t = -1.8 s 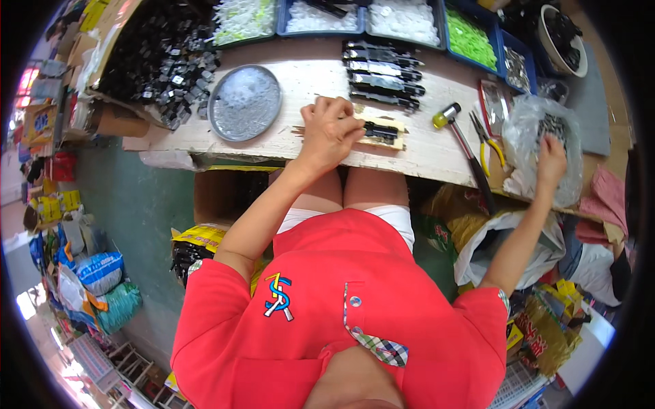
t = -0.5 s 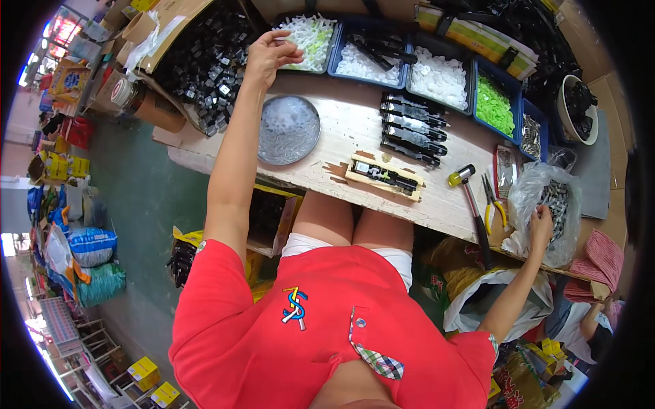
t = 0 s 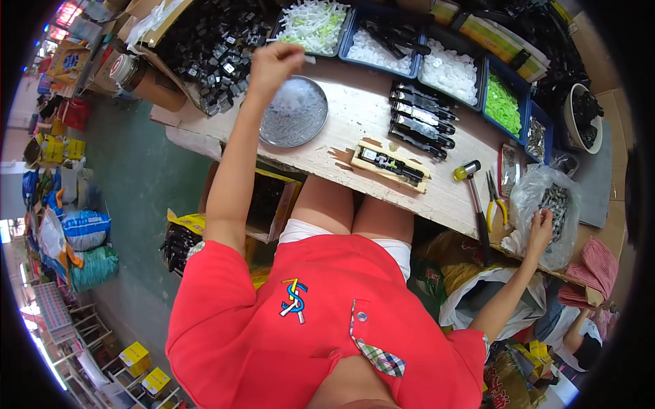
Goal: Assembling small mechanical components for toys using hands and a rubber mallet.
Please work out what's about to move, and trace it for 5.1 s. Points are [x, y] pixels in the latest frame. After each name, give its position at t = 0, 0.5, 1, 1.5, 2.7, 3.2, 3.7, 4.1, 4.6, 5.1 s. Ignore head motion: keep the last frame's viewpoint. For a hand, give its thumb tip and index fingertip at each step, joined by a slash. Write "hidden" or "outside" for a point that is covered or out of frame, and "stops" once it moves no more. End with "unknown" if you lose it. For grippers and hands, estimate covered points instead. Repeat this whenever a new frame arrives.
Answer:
small gray metal bar: hidden [541, 205] [416, 163] [415, 157] [410, 167] [416, 174] [408, 171] [416, 171] [426, 185] [415, 186]
thin white plastic lever: [308, 59] [316, 92] [354, 119] [381, 141] [392, 157] [400, 166] [394, 163] [401, 163] [298, 207] hidden
left hand: [302, 56]/[302, 51] [312, 90]/[314, 87] [345, 115]/[348, 109] [374, 140]/[376, 136] [392, 151]/[394, 147] [387, 169]/[392, 154] [387, 170]/[391, 151] [394, 174]/[402, 156] [296, 211]/[297, 209] [269, 153]/[272, 152]
right hand: [537, 213]/[542, 210] [537, 201]/[545, 195] [416, 169]/[420, 158] [410, 166]/[415, 149] [420, 179]/[423, 173] [424, 181]/[425, 178] [416, 177]/[416, 174] [425, 177]/[426, 174] [436, 187]/[437, 181] [423, 186]/[424, 180]

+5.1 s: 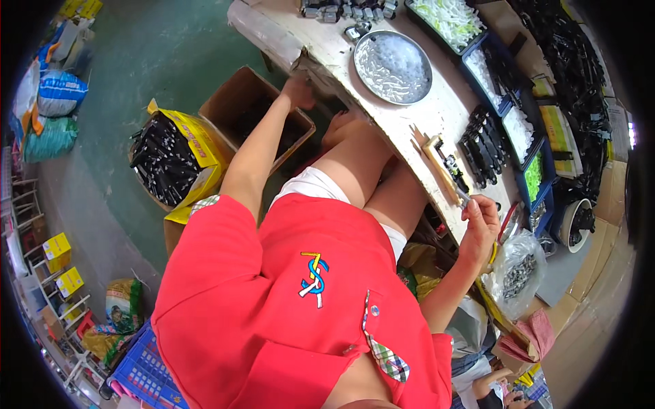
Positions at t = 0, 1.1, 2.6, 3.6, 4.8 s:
small gray metal bar: [464, 197] [462, 201] [457, 176] [450, 165] [445, 179]
thin pale green plastic lever: hidden hidden [432, 86] [443, 155] [443, 166]
left hand: [308, 89]/[310, 89] [443, 26]/[443, 22] [436, 82]/[439, 80] [460, 150]/[459, 150] [441, 170]/[449, 161]
right hand: [471, 202]/[473, 197] [475, 210]/[477, 208] [472, 189]/[473, 184] [463, 183]/[471, 181] [462, 189]/[460, 189]

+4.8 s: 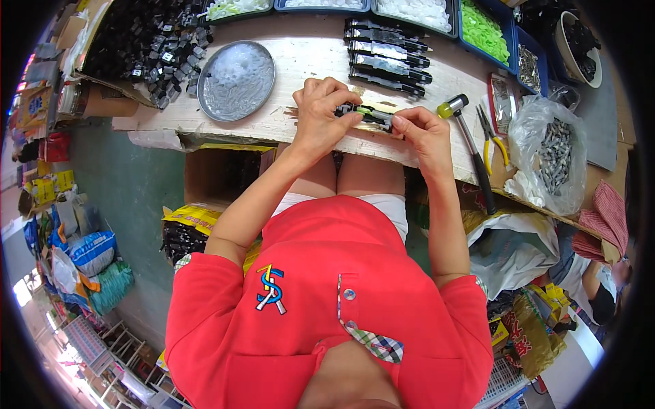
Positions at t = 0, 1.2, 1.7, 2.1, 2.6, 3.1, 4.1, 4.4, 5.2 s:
mallet with yellow and black head: [471, 145] [471, 145] [471, 145] [471, 145] [471, 145] [471, 145] [459, 144] [435, 149] [439, 148]
long black toy cover: hidden hidden [477, 7] [489, 26] [385, 104] [365, 113] stops
left hand: [357, 119]/[357, 105] [351, 122]/[349, 118] [351, 119]/[348, 116] [355, 125]/[354, 113] [351, 113]/[360, 93] [330, 116]/[347, 103] [320, 112]/[362, 110] [328, 111]/[361, 112] [335, 110]/[361, 112]
right hand: [395, 119]/[395, 119] [385, 121]/[398, 121] [481, 12]/outside [487, 30]/[494, 19] [382, 116]/[384, 89] [425, 120]/[425, 110] [450, 130]/[451, 115] [409, 131]/[411, 114] [411, 129]/[414, 114]

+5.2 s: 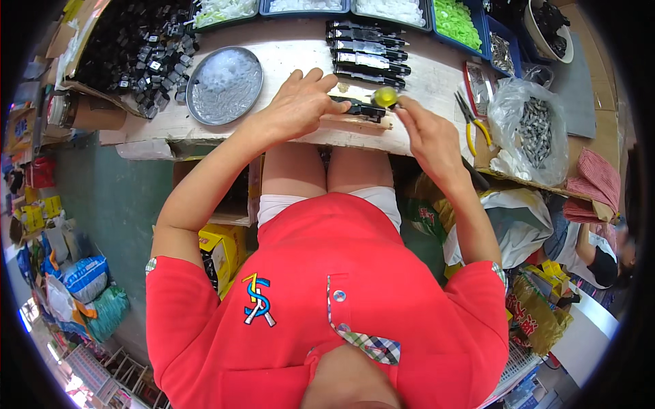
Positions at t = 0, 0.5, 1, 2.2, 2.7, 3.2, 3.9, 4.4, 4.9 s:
mallet with yellow and black head: [425, 131] [413, 125] [397, 92] [373, 117] [453, 134] [450, 123] hidden hidden [455, 132]
long black toy housing: [357, 111] [357, 111] [357, 111] hidden [354, 110] [369, 29] stops
long black toy cover: [357, 107] [357, 107] [357, 107] [357, 107] [354, 106] [369, 27] stops
long black toy housing: hidden hidden hidden hidden hidden hidden outside [383, 95] [340, 102]
small black and silver block: hidden hidden hidden hidden hidden hidden [166, 110] [187, 100] [179, 103]
left hand: [322, 105]/[347, 106] [316, 107]/[343, 80] [317, 109]/[330, 84] [297, 116]/[277, 83] [327, 111]/[341, 93] [352, 30]/[365, 25] [168, 114]/[162, 107] [190, 104]/[178, 99] [180, 107]/[176, 99]
right hand: [397, 116]/[398, 103] [393, 116]/[382, 91] [375, 77]/[375, 78] [343, 115]/[335, 97] [441, 114]/[444, 104] [438, 89]/[438, 78] outside [389, 105]/[390, 93] [346, 122]/[333, 100]

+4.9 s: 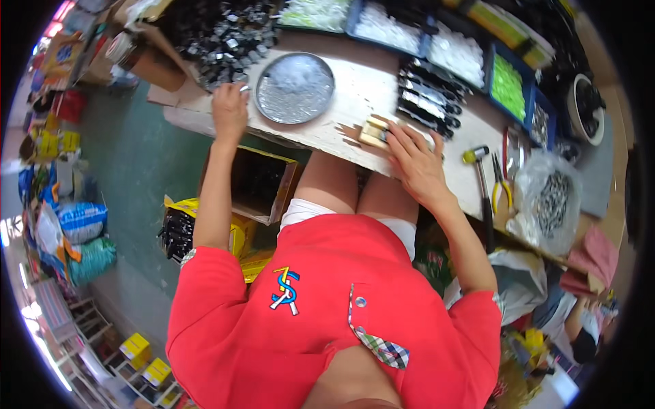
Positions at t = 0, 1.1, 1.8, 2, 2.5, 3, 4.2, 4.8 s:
small black and silver block: [244, 90] [383, 134] stops
small white plastic gear: hidden hidden hidden [386, 23] [399, 26] [407, 140] [393, 139] [393, 140]
thin metal axle pin: hidden hidden hidden hidden [518, 155] [419, 132] [395, 138] [393, 140]
left hand: [246, 94]/[244, 86] [380, 129]/[375, 128] [390, 37]/[383, 27] [386, 30]/[386, 23] [393, 27]/[400, 30] [403, 144]/[411, 130] [387, 127]/[390, 116] [395, 111]/[399, 101]
right hand: [397, 159]/[392, 137] [409, 136]/[407, 136] [518, 155]/[517, 151] [515, 157]/[515, 155] [521, 150]/[520, 148] [427, 133]/[425, 132] [402, 138]/[404, 137] [485, 140]/[484, 133]

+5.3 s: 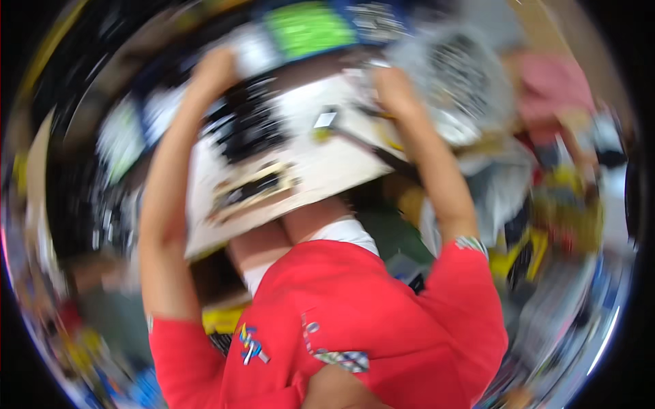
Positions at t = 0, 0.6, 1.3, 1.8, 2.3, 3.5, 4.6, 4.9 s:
white plastic gear: hidden hidden hidden [245, 192] [243, 194] [252, 181] [243, 194] hidden
small green plastic gear: hidden hidden hidden hidden hidden hidden [317, 19] [271, 97]
left hand: [233, 74]/[227, 72] [214, 55]/[209, 60] [234, 170]/[233, 165] [244, 203]/[236, 196] [234, 202]/[233, 198] [248, 192]/[242, 183] [314, 23]/[308, 18] [276, 102]/[279, 91]
right hand: [376, 87]/[378, 84] [369, 77]/[364, 75] [263, 142]/[260, 142] [243, 182]/[242, 181] [237, 192]/[233, 190] [261, 186]/[256, 183] [382, 87]/[380, 87] [378, 78]/[374, 74]

